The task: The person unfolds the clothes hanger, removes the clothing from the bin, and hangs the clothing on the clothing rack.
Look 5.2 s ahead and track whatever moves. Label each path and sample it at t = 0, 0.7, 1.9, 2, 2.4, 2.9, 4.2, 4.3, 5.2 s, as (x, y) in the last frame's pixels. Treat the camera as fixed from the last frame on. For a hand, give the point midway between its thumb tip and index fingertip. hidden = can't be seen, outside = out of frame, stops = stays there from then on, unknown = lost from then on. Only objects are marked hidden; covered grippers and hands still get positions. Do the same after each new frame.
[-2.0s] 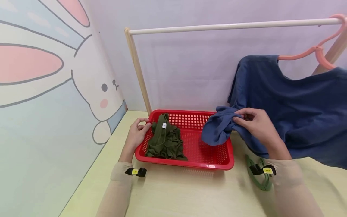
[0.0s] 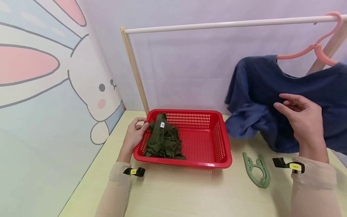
right hand: (282, 100) (281, 99) (290, 91) (291, 90) (298, 97) (303, 118) (264, 153) (262, 155) (258, 163)

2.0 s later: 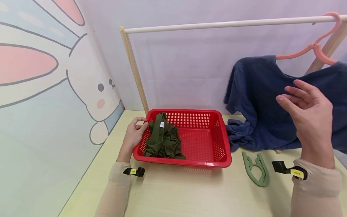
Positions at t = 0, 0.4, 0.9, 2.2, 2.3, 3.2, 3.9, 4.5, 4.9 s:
right hand: (290, 90) (298, 97) (302, 118) (264, 153) (262, 154) (257, 162) stops

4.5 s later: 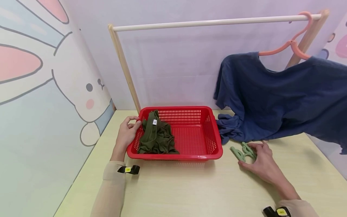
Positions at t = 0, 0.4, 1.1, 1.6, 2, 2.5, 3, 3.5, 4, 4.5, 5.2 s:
green folding clothes hanger: (244, 154) (243, 152) (249, 127) (249, 88) (240, 88) (236, 92) (234, 91) (233, 92) (230, 93) (227, 94) (220, 97)
left hand: (138, 121) (139, 121) (139, 121) (139, 121) (139, 121) (139, 121) (139, 121) (138, 121) (140, 110) (173, 98) (191, 102)
right hand: (246, 155) (245, 155) (250, 127) (250, 87) (241, 86) (237, 90) (235, 90) (234, 90) (231, 91) (227, 93) (220, 96)

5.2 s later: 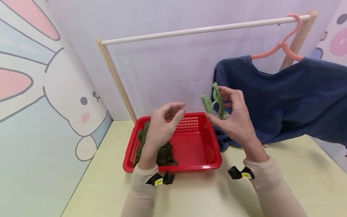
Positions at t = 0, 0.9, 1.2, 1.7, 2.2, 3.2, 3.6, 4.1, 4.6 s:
green folding clothes hanger: (215, 103) (202, 112) (200, 112) (194, 120) (196, 125) (192, 122) (189, 120) stops
left hand: (185, 110) (193, 113) (191, 112) (188, 110) (191, 113) (175, 104) (172, 103) stops
right hand: (215, 102) (201, 111) (199, 112) (205, 108) (206, 113) (220, 104) (222, 106) (220, 113) (218, 119)

